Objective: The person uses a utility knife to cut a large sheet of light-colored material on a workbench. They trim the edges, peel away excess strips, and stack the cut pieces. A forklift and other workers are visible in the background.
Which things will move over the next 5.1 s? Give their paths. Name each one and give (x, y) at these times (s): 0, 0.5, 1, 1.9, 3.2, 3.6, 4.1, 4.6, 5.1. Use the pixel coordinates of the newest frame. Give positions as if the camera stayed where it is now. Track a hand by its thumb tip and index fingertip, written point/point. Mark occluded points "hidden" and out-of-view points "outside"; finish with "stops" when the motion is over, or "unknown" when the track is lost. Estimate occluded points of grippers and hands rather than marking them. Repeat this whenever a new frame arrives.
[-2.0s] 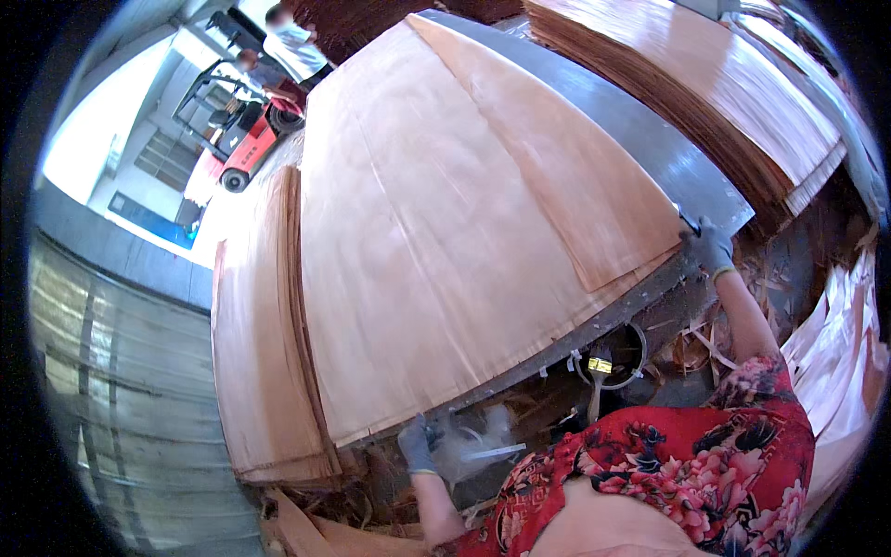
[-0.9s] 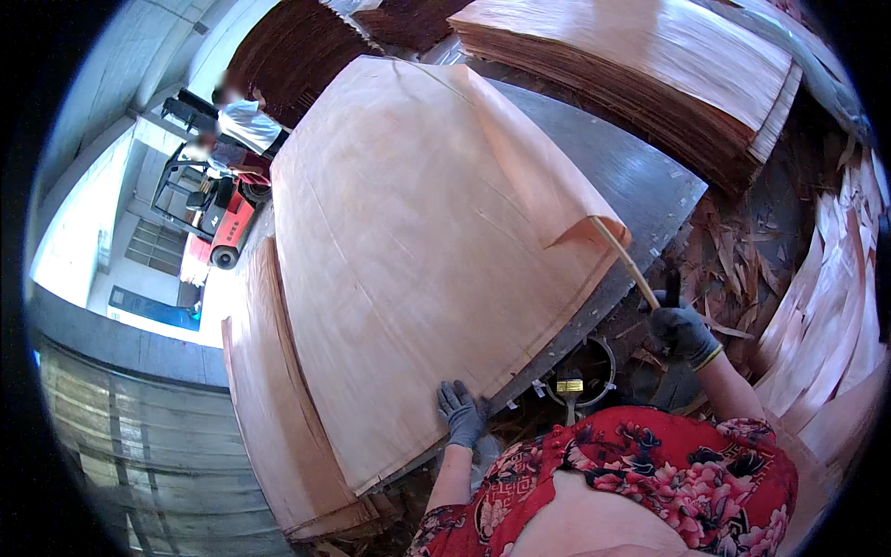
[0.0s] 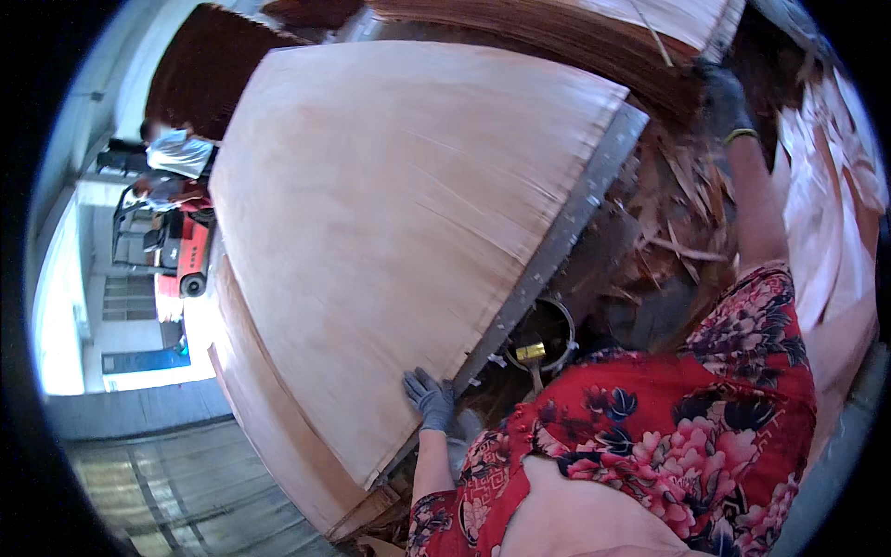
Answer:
large pale wood veneer sheet: (390, 216) (390, 216) (360, 239) (372, 215) (392, 284) (453, 291) (438, 290) (433, 287) (390, 209)
black utility knife: (704, 70) (596, 187) (604, 146) (603, 165) (588, 192) (601, 192) (601, 182) (595, 187) (585, 202)
left hand: (447, 381)/(415, 369) (427, 394)/(389, 406) (408, 425)/(408, 430) (409, 398)/(418, 388) (400, 416)/(412, 407) (411, 413)/(417, 409) (406, 412)/(414, 409) (407, 415)/(419, 408) (410, 421)/(418, 414)
right hand: (710, 57)/(697, 56) (584, 192)/(573, 197) (582, 145)/(590, 158) (587, 172)/(592, 177) (576, 206)/(579, 219) (585, 199)/(588, 207) (588, 196)/(594, 201) (582, 198)/(586, 206) (569, 214)/(582, 221)

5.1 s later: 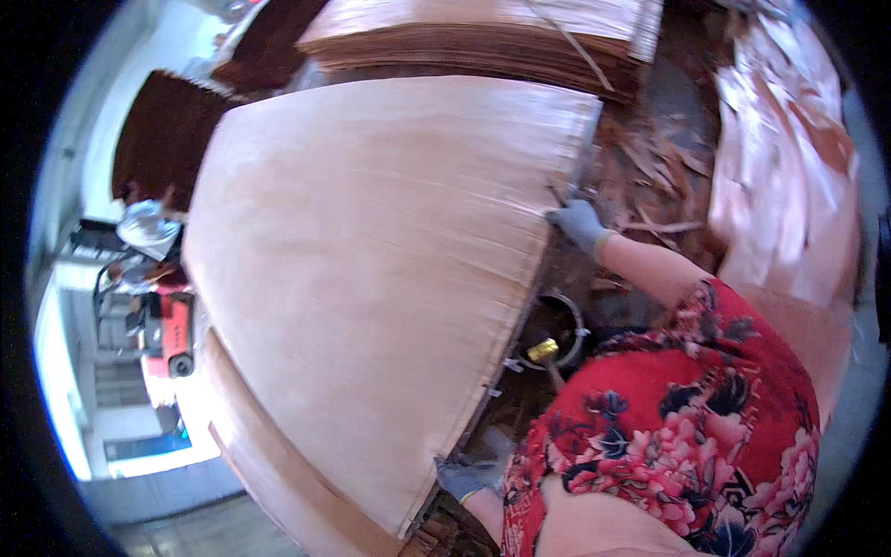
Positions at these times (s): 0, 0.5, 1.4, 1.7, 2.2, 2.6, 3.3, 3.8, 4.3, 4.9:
large pale wood veneer sheet: (369, 251) (370, 250) (367, 318) (380, 273) (376, 265) stops
black utility knife: (558, 199) (559, 201) (550, 198) (567, 190) (467, 247) (421, 340) (432, 323) (385, 422) (427, 393) (334, 413)
left hand: (433, 454)/(439, 446) (433, 456)/(440, 449) (420, 463)/(426, 455) (429, 469)/(434, 468) (450, 433)/(422, 437) (447, 431)/(420, 432) (432, 534)/(438, 527) (432, 539)/(436, 536) (369, 491)/(374, 486) (319, 420)/(325, 417)
right hand: (546, 214)/(559, 219) (549, 217)/(561, 220) (539, 216)/(554, 222) (552, 211)/(558, 196) (473, 266)/(479, 276) (423, 352)/(436, 356) (427, 335)/(451, 323) (375, 421)/(385, 420) (419, 395)/(430, 395) (331, 414)/(338, 415)

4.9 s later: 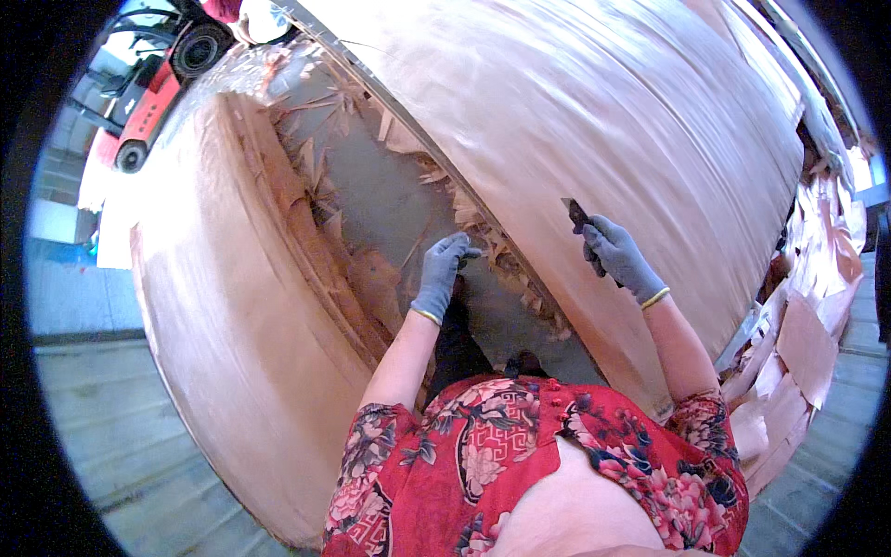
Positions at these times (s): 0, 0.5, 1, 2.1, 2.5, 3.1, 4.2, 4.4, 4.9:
black utility knife: (585, 230) (450, 124) (426, 120) (465, 140) (482, 147) (485, 156) (556, 231) (567, 240) (590, 269)
left hand: (464, 239)/(468, 239) (499, 195)/(493, 214) (503, 211)/(504, 222) (497, 191)/(500, 197) (469, 176)/(477, 181) (459, 138)/(453, 151) (486, 154)/(477, 173) (475, 151)/(477, 168) (531, 195)/(515, 207)
right hand: (587, 229)/(581, 236) (451, 128)/(459, 131) (435, 127)/(446, 124) (481, 153)/(487, 152) (492, 158)/(502, 157) (496, 167)/(505, 168) (564, 244)/(571, 245) (576, 256)/(581, 254) (597, 287)/(602, 285)

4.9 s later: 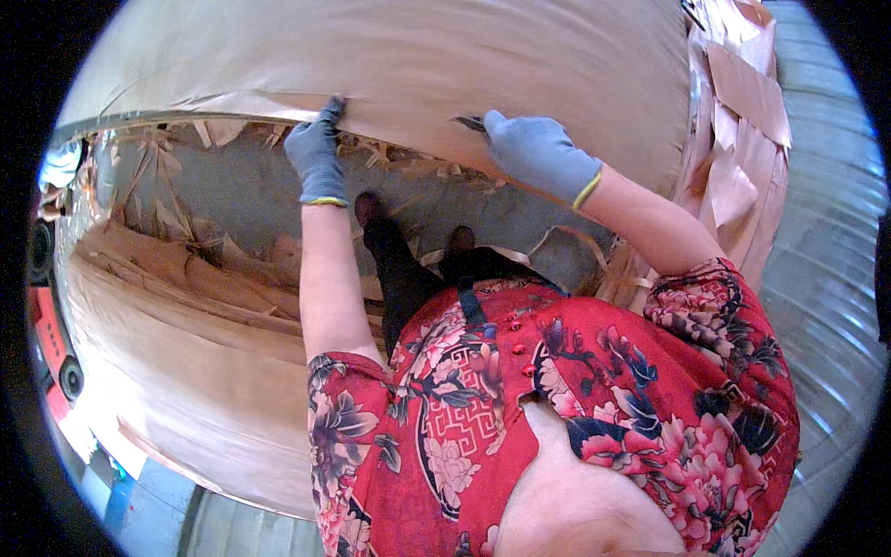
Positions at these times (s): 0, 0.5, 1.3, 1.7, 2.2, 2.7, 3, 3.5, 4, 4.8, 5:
black utility knife: (475, 125) (475, 132) (594, 192) (639, 236) (649, 207) (542, 206) (542, 216) (609, 288) (521, 435) hidden hidden
narrow tapered veneer strip: (411, 131) (407, 137) (435, 154) (446, 153) (371, 164) (398, 178) (468, 200) (587, 266) (570, 397) hidden hidden
left hand: (339, 96)/(332, 124) (392, 117)/(385, 129) (374, 123)/(371, 124) (394, 115)/(391, 113) (400, 157)/(401, 154) (437, 194)/(441, 186) (445, 191)/(462, 183) (528, 167)/(524, 164) (635, 178)/(629, 172) (683, 182)/(675, 179) (698, 166)/(691, 166)
right hand: (500, 140)/(504, 133) (502, 150)/(503, 142) (612, 209)/(612, 200) (648, 249)/(645, 240) (635, 205)/(642, 189) (531, 237)/(526, 195) (542, 248)/(535, 216) (596, 303)/(596, 303) (519, 434)/(522, 437) (565, 401)/(557, 402) (580, 384)/(576, 388)

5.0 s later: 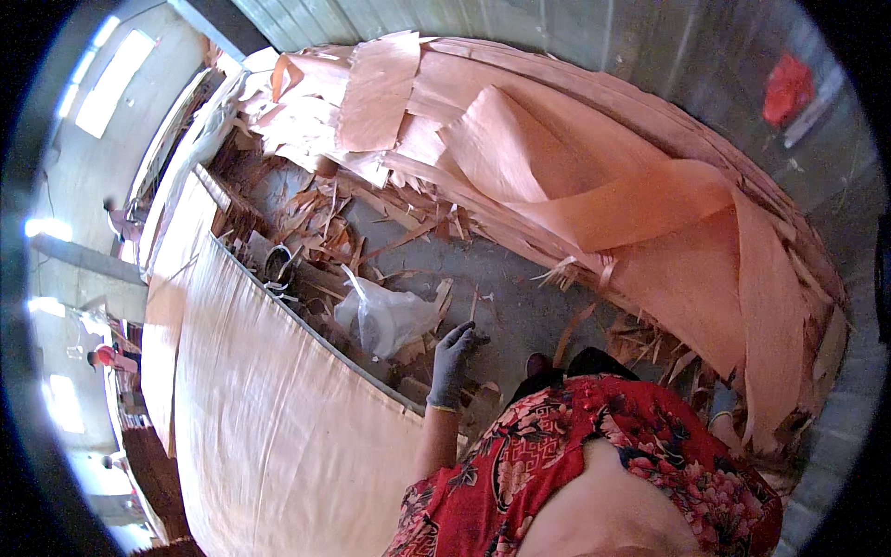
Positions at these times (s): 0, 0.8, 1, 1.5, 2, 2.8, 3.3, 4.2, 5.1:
black utility knife: hidden (555, 167) (496, 153) (387, 124) (347, 105) (275, 88) (307, 129) (319, 174) (400, 323)
long wide peach veneer strip: hidden hidden hidden (313, 79) (323, 84) (266, 108) (272, 140) (277, 190) (391, 320)
left hand: (473, 331)/(478, 322) (382, 311)/(387, 312) (359, 277)/(362, 276) (300, 244)/(308, 247) (294, 224)/(304, 235) (304, 237)/(311, 243) (307, 257)/(313, 260) (321, 272)/(324, 274) (467, 329)/(464, 327)
right hand: (720, 384)/(724, 385) (547, 175)/(550, 179) (488, 160)/(494, 164) (382, 130)/(387, 134) (342, 113)/(350, 112) (258, 86)/(264, 84) (308, 137)/(311, 134) (328, 176)/(323, 179) (400, 313)/(405, 328)

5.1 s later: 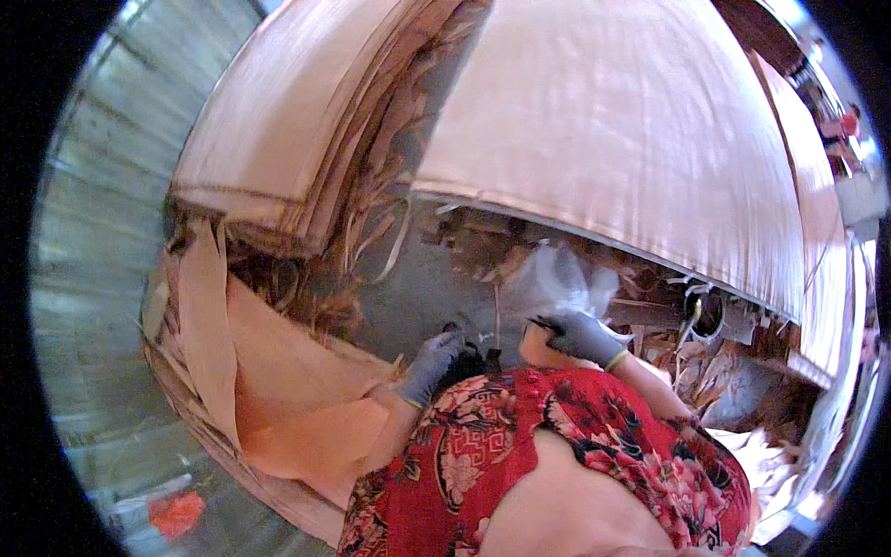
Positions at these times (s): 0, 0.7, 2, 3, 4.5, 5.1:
black utility knife: (550, 326) (325, 212) (371, 76) outside (545, 112) (528, 88)
long wide peach veneer strip: (543, 348) (271, 161) outside outside outside outside
left hand: (460, 344)/(467, 343) (295, 240)/(321, 228) (318, 63)/(333, 66) outside outside outside
right hand: (554, 340)/(541, 322) (323, 235)/(311, 213) (355, 84)/(370, 77) outside (567, 128)/(568, 127) (558, 93)/(560, 98)

